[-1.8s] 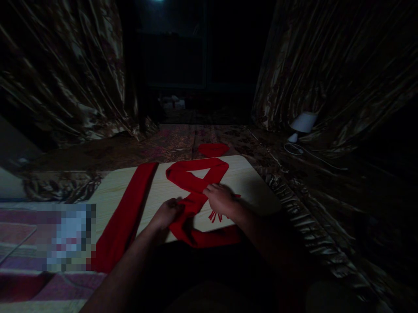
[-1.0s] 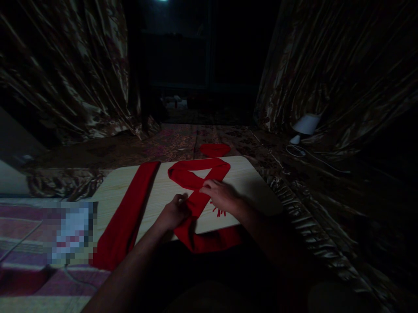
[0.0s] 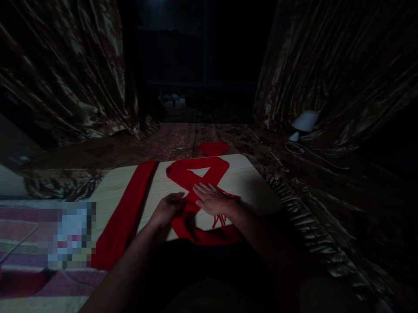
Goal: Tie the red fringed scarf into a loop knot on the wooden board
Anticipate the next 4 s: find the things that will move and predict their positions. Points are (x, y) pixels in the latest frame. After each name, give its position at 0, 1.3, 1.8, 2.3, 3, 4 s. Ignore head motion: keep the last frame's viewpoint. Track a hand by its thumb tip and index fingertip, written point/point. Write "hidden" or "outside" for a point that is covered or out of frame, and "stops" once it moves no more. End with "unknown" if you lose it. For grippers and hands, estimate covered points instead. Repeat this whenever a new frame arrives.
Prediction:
red fringed scarf: (195, 189) (192, 191) (208, 187) (209, 188) (215, 184) (214, 182)
left hand: (188, 205)/(185, 197) (170, 199)/(171, 198) (208, 173)/(210, 175) (208, 175)/(209, 177) (208, 179)/(213, 186) (212, 190)/(214, 182)
right hand: (197, 200)/(193, 188) (199, 210)/(192, 191) unknown

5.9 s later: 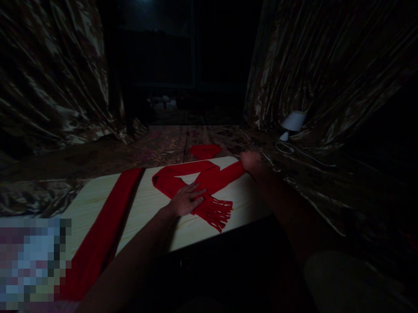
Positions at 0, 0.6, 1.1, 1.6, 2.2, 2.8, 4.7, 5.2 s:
red fringed scarf: (206, 185) (205, 184) (205, 183) (205, 183) (204, 187) (205, 192) stops
left hand: (203, 198)/(206, 190) (203, 198)/(203, 185) (203, 199)/(203, 186) (202, 198)/(202, 185) (198, 195)/(200, 183) (198, 194)/(203, 183) (198, 197)/(204, 189) (198, 198)/(204, 191)
right hand: (236, 162)/(235, 162) (225, 180)/(220, 175) unknown

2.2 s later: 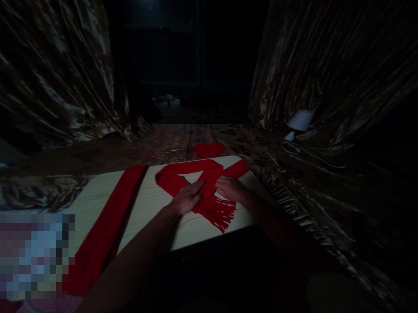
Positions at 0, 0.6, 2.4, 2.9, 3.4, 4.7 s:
red fringed scarf: (207, 186) (208, 192) (207, 194) (207, 195) (205, 196) (205, 190)
left hand: (201, 195)/(203, 182) (201, 193)/(206, 183) (201, 196)/(207, 188) (201, 197)/(207, 190) (200, 196)/(207, 191) (202, 204)/(204, 197)
right hand: (219, 189)/(218, 190) (219, 197)/(219, 196) (221, 196)/(216, 196) (221, 207)/(212, 202) (212, 202)/(206, 194) (214, 194)/(209, 192)

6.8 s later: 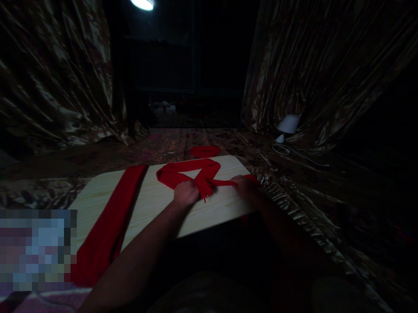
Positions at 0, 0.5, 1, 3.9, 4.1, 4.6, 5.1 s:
red fringed scarf: (202, 180) (198, 179) (193, 183) (194, 184) (192, 190) (190, 192) (183, 192)
left hand: (199, 184)/(196, 189) (190, 175)/(192, 183) (188, 176)/(190, 181) (180, 199)/(182, 192) (178, 198)/(179, 192) (179, 198)/(177, 194) (180, 198)/(178, 195)
right hand: (233, 183)/(229, 183) (227, 206)/(222, 206) (175, 217)/(179, 216) (200, 174)/(198, 180) unknown

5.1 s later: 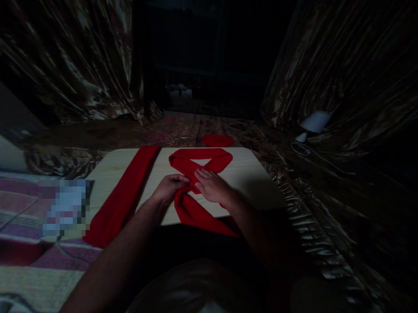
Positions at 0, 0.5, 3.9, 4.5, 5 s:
left hand: (191, 184)/(188, 181) (190, 185)/(187, 183) (186, 185)/(182, 184) (186, 182)/(184, 181) (185, 176)/(184, 174)
right hand: (196, 183)/(194, 172) (195, 186)/(191, 175) (215, 163)/(213, 159) (193, 186)/(199, 187) (202, 190)/(200, 189)

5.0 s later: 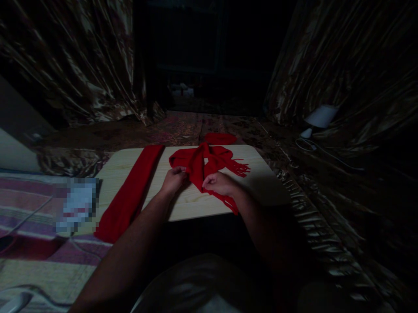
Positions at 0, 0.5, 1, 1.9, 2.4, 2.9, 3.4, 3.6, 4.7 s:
red fringed scarf: (199, 170) (201, 172) (203, 171) (205, 169) (208, 167) (206, 170) (205, 170) (205, 170) (200, 169)
left hand: (189, 174)/(188, 173) (197, 170)/(192, 169) (201, 168)/(200, 166) (200, 165)/(200, 165) (202, 167)/(199, 165) (197, 170)/(194, 163) (195, 169)/(194, 165) (196, 171)/(195, 167) (191, 176)/(194, 174)
right hand: (206, 187)/(204, 187) (211, 181)/(205, 173) (210, 176)/(206, 168) (210, 151)/(217, 137) (220, 134)/(225, 117) (219, 119)/(216, 116) (202, 129)/(201, 113) (205, 129)/(204, 117) (206, 162)/(209, 155)

